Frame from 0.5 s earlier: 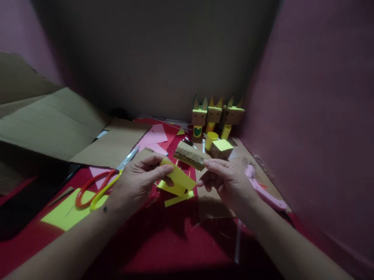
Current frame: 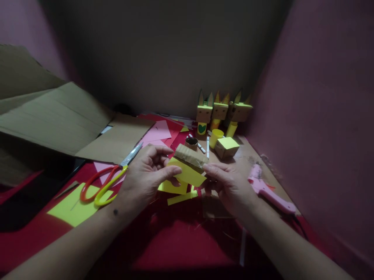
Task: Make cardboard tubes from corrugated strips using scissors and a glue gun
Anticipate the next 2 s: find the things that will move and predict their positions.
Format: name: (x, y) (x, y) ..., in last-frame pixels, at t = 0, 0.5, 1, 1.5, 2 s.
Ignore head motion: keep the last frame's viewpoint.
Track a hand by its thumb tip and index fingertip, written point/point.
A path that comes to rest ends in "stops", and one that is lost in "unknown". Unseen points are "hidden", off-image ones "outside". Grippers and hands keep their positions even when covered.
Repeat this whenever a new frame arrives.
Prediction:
left hand: (184, 167)/(174, 153) (185, 166)/(182, 163) (186, 166)/(183, 164) (187, 166)/(184, 165) (186, 168)/(182, 167)
right hand: (202, 166)/(201, 175) (200, 168)/(197, 175) (201, 169)/(199, 175) (202, 170)/(198, 174) (196, 176)/(199, 175)

